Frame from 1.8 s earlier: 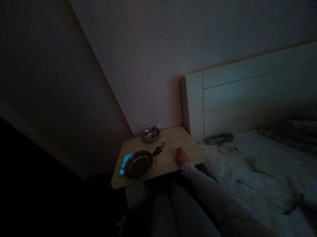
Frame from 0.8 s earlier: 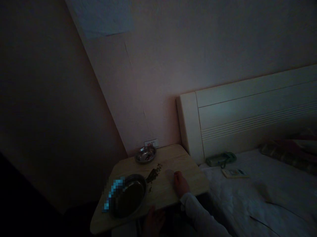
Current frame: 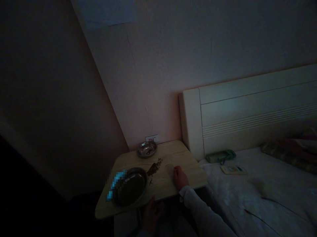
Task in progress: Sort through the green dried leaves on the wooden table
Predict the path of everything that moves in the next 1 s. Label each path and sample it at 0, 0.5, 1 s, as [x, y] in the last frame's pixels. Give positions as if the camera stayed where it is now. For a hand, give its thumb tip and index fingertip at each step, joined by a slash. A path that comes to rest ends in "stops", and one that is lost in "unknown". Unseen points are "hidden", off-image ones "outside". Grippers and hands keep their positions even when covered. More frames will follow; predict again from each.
left hand: [152, 202]/[152, 197] [153, 204]/[153, 198] [156, 197]/[153, 190]

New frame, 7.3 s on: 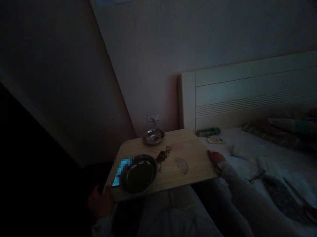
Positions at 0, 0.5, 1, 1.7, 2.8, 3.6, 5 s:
large steel bowl with green contents: [139, 174] [138, 177] [138, 173] [125, 179] [157, 207] [159, 200] [159, 203]
clear plastic protractor: [181, 165] [181, 165] [181, 165] [181, 165] [181, 165] [177, 168] [156, 173]

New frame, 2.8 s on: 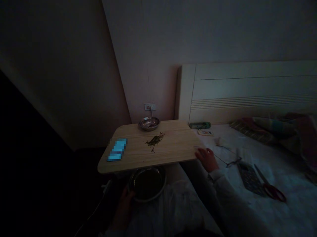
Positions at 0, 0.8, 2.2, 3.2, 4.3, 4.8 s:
clear plastic protractor: [174, 147] [169, 149] [149, 153] [158, 147] [155, 149] [155, 150]
left hand: [136, 190]/[133, 181] [138, 188]/[135, 178] [140, 188]/[135, 177] [142, 188]/[139, 175] stops

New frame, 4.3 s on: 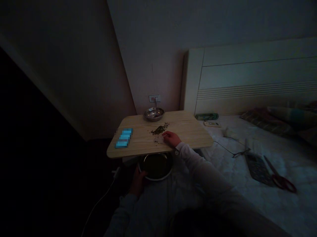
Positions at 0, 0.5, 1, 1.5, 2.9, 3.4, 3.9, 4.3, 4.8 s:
clear plastic protractor: [159, 138] [159, 139] [159, 142] [158, 142] [157, 147] [159, 138] [159, 138] [159, 138] [158, 141]
right hand: [164, 138]/[161, 136] [164, 139]/[161, 138] [163, 142]/[161, 140] [163, 141]/[160, 140] [163, 144]/[159, 143] [164, 137]/[161, 135] [163, 138]/[161, 136] stops

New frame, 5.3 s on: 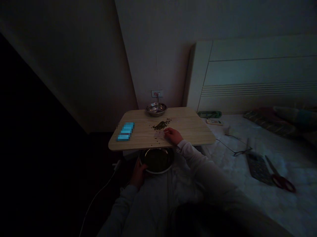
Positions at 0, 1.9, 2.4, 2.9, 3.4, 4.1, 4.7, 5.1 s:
clear plastic protractor: [159, 134] [157, 138] [157, 141] [157, 143] [159, 137] [158, 139] stops
right hand: [165, 134]/[162, 133] [162, 136]/[159, 135] [161, 138]/[159, 137] [162, 140]/[159, 139] [163, 133]/[162, 134] [162, 135]/[161, 136] stops

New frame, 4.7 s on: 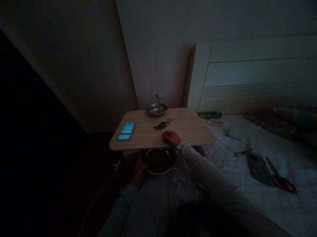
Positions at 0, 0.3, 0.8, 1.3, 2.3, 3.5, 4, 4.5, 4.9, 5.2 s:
clear plastic protractor: [158, 141] [158, 141] [158, 141] [158, 142] [157, 144] [177, 128] [178, 121] [180, 130] [175, 123] [168, 122]
right hand: [162, 137]/[161, 138] [162, 138]/[161, 138] [162, 138]/[160, 138] [162, 138]/[160, 138] [161, 147]/[161, 144] [180, 127]/[180, 126] [184, 122]/[183, 121] [186, 131]/[185, 132] [181, 125]/[179, 126] [171, 126]/[170, 127]

